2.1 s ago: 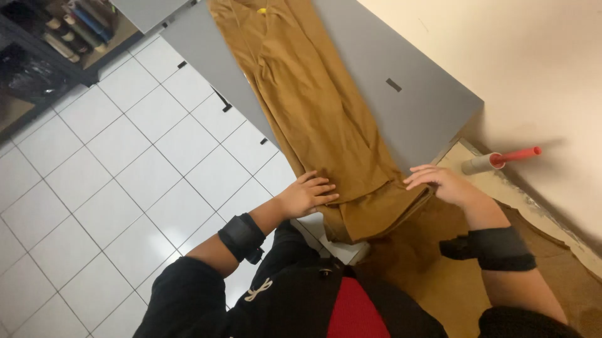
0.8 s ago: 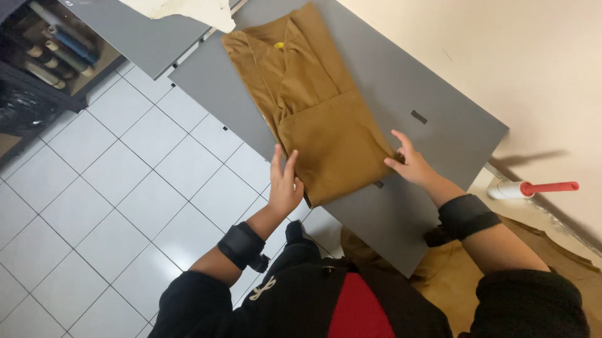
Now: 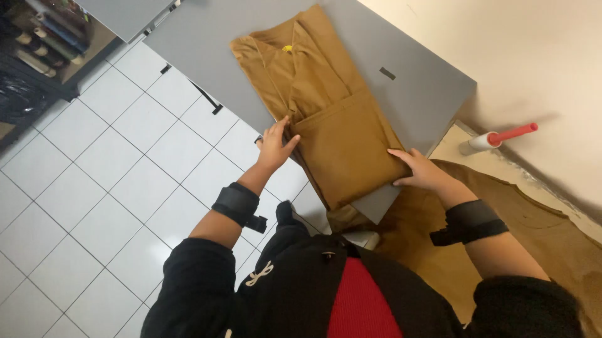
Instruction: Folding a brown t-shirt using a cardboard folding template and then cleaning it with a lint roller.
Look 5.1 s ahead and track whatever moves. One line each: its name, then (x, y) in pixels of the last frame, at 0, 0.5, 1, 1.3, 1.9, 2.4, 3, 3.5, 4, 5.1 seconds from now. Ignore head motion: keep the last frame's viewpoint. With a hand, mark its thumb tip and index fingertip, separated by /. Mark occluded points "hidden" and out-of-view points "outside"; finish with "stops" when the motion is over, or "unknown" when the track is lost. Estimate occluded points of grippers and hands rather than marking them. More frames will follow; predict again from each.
brown t-shirt with green logo: (322, 111) (324, 111) (326, 116) (329, 117) (337, 121) (342, 98) (342, 135) (337, 132) (329, 132) (330, 109)
left hand: (299, 137)/(285, 113) (297, 131)/(290, 127) (307, 197)/(333, 169) (319, 180)/(340, 172) (308, 153)/(319, 153) (306, 95)/(295, 75) (303, 122)/(298, 115) (303, 125)/(294, 99) (298, 128)/(289, 105) (302, 100)/(300, 72)
right hand: (397, 185)/(389, 150) (392, 187)/(388, 152) (417, 181)/(395, 163) (421, 180)/(405, 170) (422, 100)/(413, 93) (381, 77)/(389, 76) (379, 121)/(389, 127) (369, 118)/(367, 118) (353, 129)/(360, 125) (353, 107)/(362, 104)

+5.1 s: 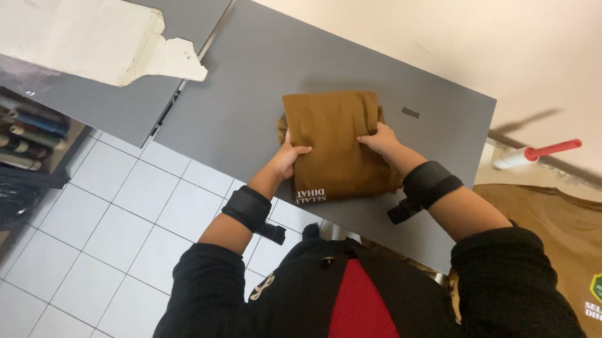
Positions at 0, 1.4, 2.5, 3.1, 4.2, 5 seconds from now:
brown t-shirt with green logo: (337, 146) (343, 161) (344, 156) (368, 98) (369, 127) (370, 137)
left hand: (310, 149)/(297, 122) (308, 171)/(299, 154) (303, 170)/(305, 165) (280, 154)/(284, 143) (326, 176)/(314, 165) (335, 193)/(346, 157)
right hand: (358, 137)/(364, 130) (381, 145)/(395, 131) (335, 191)/(329, 163) (393, 75)/(392, 59) (414, 160)/(427, 147) (536, 225)/(548, 220)

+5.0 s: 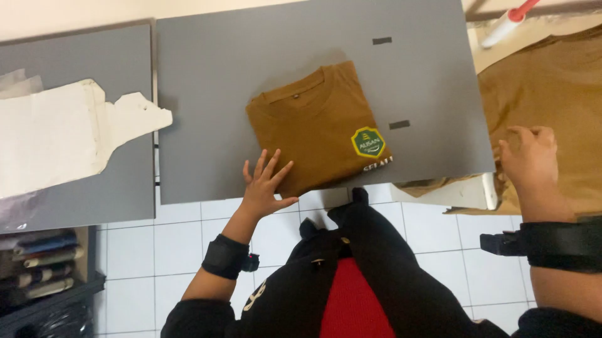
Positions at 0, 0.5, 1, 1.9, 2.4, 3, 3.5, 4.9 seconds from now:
lint roller with red handle: (515, 16) (515, 16) (469, 67) (298, 191) (309, 184) (283, 221) (307, 229) (284, 203)
left hand: (298, 200)/(291, 163) (286, 203)/(270, 167) (309, 222)/(308, 191) (275, 199)/(281, 172) (270, 199)/(280, 179) (268, 198)/(276, 166) (265, 199)/(273, 166) (267, 195)/(278, 184)
right hand: (499, 145)/(509, 136) (520, 62)/(497, 44) (505, 58)/(505, 56) (367, 180)/(376, 163) (361, 173)/(372, 162) (326, 207)/(331, 192) (374, 182)/(386, 169) (372, 171)/(385, 161)

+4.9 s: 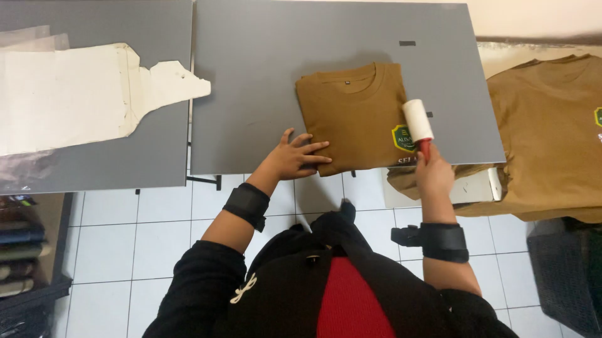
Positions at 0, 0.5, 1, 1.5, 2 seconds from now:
lint roller with red handle: (423, 138) (394, 154) (409, 88) (359, 73) (513, 47)
left hand: (315, 172)/(328, 161) (309, 176)/(320, 149) (308, 186)/(321, 159) (309, 183)/(320, 155) (293, 189)/(304, 159)
right hand: (419, 154)/(431, 145) (411, 165)/(400, 147) (417, 101)/(419, 88) (379, 79)/(367, 67) (521, 63)/(529, 52)

